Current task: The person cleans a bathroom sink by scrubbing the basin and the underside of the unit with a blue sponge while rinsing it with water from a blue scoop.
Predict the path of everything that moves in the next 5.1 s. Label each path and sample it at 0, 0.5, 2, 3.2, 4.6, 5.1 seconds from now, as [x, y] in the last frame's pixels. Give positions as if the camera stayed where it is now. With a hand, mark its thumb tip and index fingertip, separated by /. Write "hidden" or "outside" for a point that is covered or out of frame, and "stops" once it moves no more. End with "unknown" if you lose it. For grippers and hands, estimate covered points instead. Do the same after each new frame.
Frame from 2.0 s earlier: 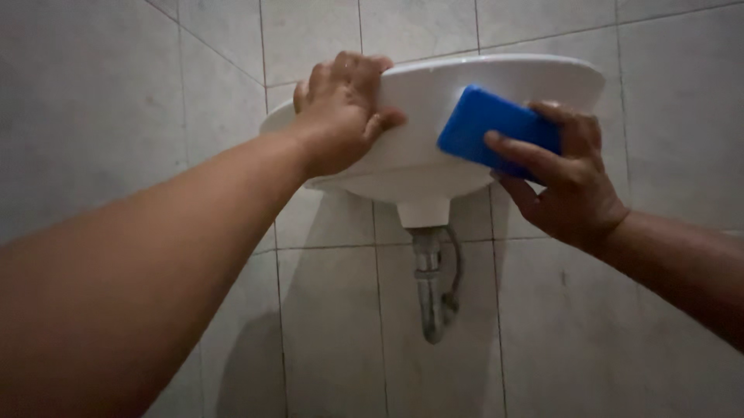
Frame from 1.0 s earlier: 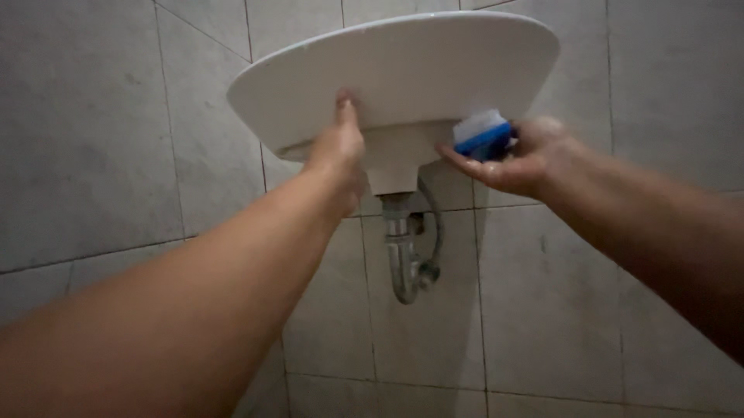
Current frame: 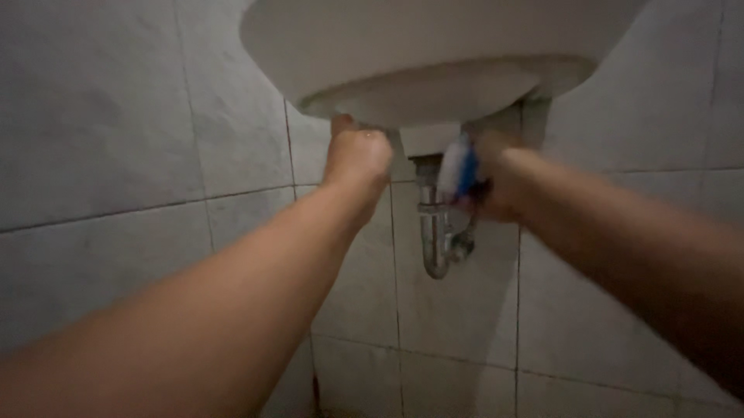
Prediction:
blue scrub brush with white bristles: [459, 170] [458, 196] [451, 103] [521, 105] [300, 111] [316, 108]
left hand: [377, 140]/[363, 114] [400, 185]/[379, 171] [397, 208]/[380, 182] [412, 215]/[424, 191] [296, 224]/[280, 209] [286, 183]/[277, 169]
right hand: [469, 133]/[459, 161] [467, 165]/[458, 190] [509, 102]/[480, 122] [555, 100]/[505, 106] [316, 101]/[291, 96] [334, 100]/[299, 100]

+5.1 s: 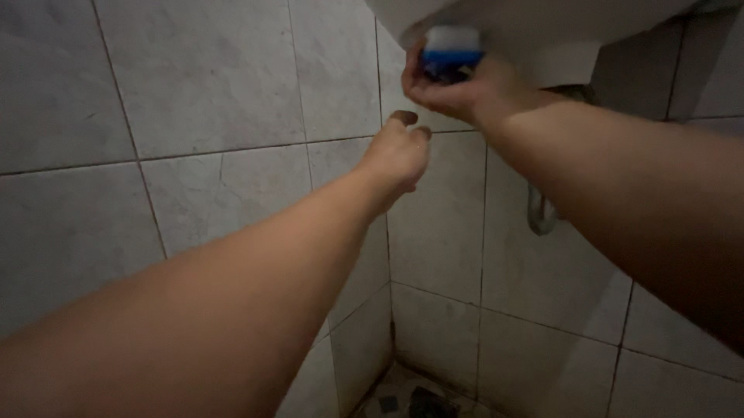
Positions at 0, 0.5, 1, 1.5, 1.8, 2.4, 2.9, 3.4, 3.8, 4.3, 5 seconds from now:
blue scrub brush with white bristles: [451, 55] [493, 38] [600, 180] [600, 213] [598, 207] [595, 226] [615, 204] [591, 192] [580, 196] [572, 217] [560, 177]
left hand: [420, 134]/[409, 122] [433, 113]/[428, 110] [487, 153]/[486, 151] [512, 173]/[518, 155] [538, 161]/[544, 145] [542, 211]/[548, 202] [550, 231]/[561, 214] [542, 213]/[540, 207] [544, 212]/[535, 206] [522, 215]/[509, 205] [495, 235]/[490, 226]
right hand: [471, 43]/[434, 48] [525, 27]/[476, 30] [618, 157]/[620, 159] [597, 185]/[590, 208] [598, 179]/[588, 205] [598, 211]/[615, 200] [625, 176]/[617, 203] [606, 181]/[608, 176] [586, 175]/[577, 186] [570, 246]/[562, 207] [551, 172]/[565, 172]

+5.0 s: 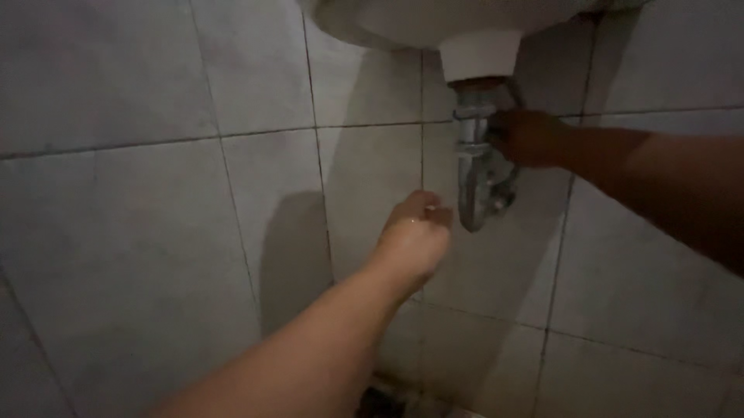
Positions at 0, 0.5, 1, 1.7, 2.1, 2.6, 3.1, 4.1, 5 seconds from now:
blue scrub brush with white bristles: [502, 145] [493, 120] [515, 173] [553, 200] [517, 205] [555, 182] [486, 103] [455, 151] [525, 132]
left hand: [444, 215]/[438, 205] [434, 224]/[429, 221] [444, 227]/[452, 213] [466, 210]/[468, 203] [488, 186]/[485, 184] [473, 190]/[476, 189] [440, 154]/[448, 173] [414, 152]/[424, 156] [475, 163]/[476, 165]
right hand: [491, 139]/[503, 138] [524, 154]/[526, 132] [523, 206]/[521, 171] [536, 205]/[553, 168] [495, 182]/[516, 193] [535, 179]/[571, 147] [511, 168]/[488, 109] [503, 191]/[467, 164] [526, 116]/[536, 126]

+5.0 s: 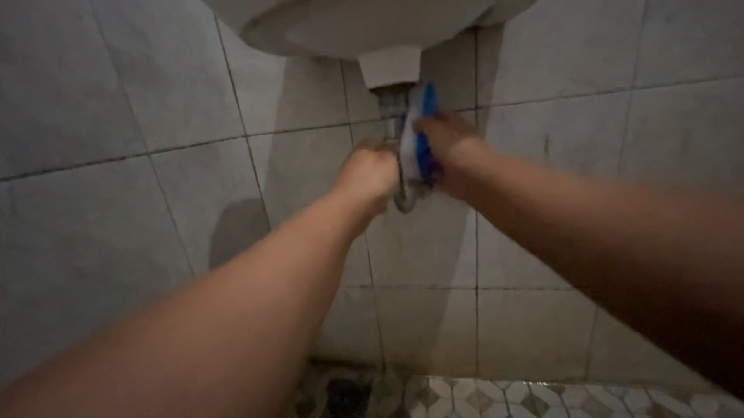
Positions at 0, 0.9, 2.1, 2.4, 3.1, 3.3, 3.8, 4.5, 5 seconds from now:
blue scrub brush with white bristles: [418, 137] [447, 74] [445, 203] [437, 189] [428, 185] [418, 169] [418, 172] [417, 177] [430, 185]
left hand: [387, 162]/[388, 164] [384, 170]/[379, 157] [399, 172]/[406, 177] [426, 169]/[429, 170] [392, 169]/[397, 163] [383, 172]/[387, 172] [365, 180]/[375, 175] [362, 185]/[372, 185] [368, 182]/[374, 184]
right hand: [417, 126]/[425, 132] [442, 31]/[447, 42] [445, 186]/[442, 190] [431, 173]/[429, 179] [424, 178]/[425, 170] [420, 189]/[420, 168] [412, 121]/[409, 112] [415, 206]/[407, 163] [438, 219]/[432, 181]

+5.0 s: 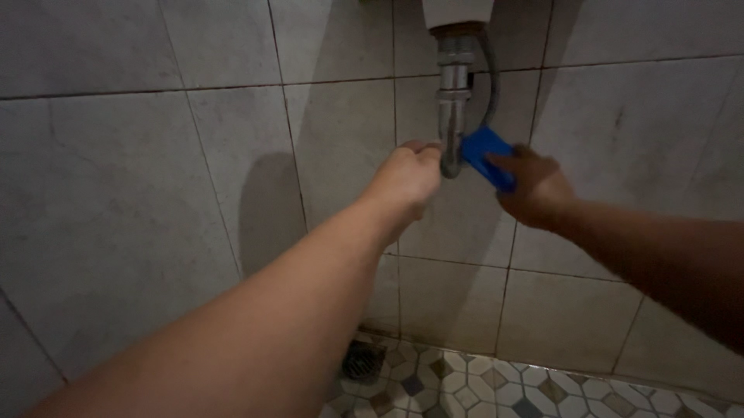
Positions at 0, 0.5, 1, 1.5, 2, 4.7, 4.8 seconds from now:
blue scrub brush with white bristles: [489, 159] [469, 186] [536, 36] outside [518, 14] outside outside
left hand: [434, 148]/[435, 152] [451, 148]/[451, 159] [454, 62]/[460, 102] [455, 34]/[452, 87] [440, 47]/[435, 107] [461, 3]/[459, 44] [457, 10]/[462, 50]
right hand: [494, 196]/[491, 155] [476, 168]/[472, 179] outside/[550, 25] outside outside outside outside

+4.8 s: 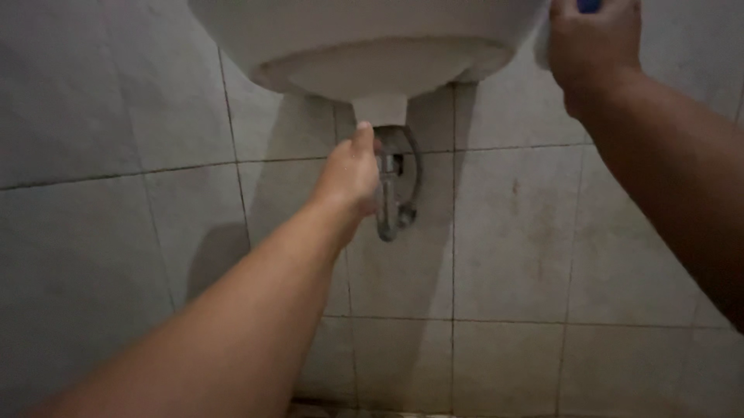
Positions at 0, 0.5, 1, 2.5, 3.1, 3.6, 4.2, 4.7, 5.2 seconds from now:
blue scrub brush with white bristles: [575, 12] [436, 95] [395, 134] [352, 96] [352, 123] [339, 137] [365, 200] [350, 241] [394, 252]
left hand: [364, 122]/[377, 144] [327, 143]/[339, 164] [336, 148]/[341, 168] [313, 73]/[332, 95] [325, 109]/[342, 123] [320, 123]/[340, 136] [339, 154]/[341, 168] [377, 263]/[366, 225] [384, 274]/[371, 240]
right hand: outside [446, 59]/[445, 83] [405, 110]/[413, 131] [395, 112]/[375, 133] [468, 206]/[451, 217] [494, 265]/[475, 272] [487, 319]/[473, 326] [510, 337]/[498, 344] [485, 324]/[471, 329]

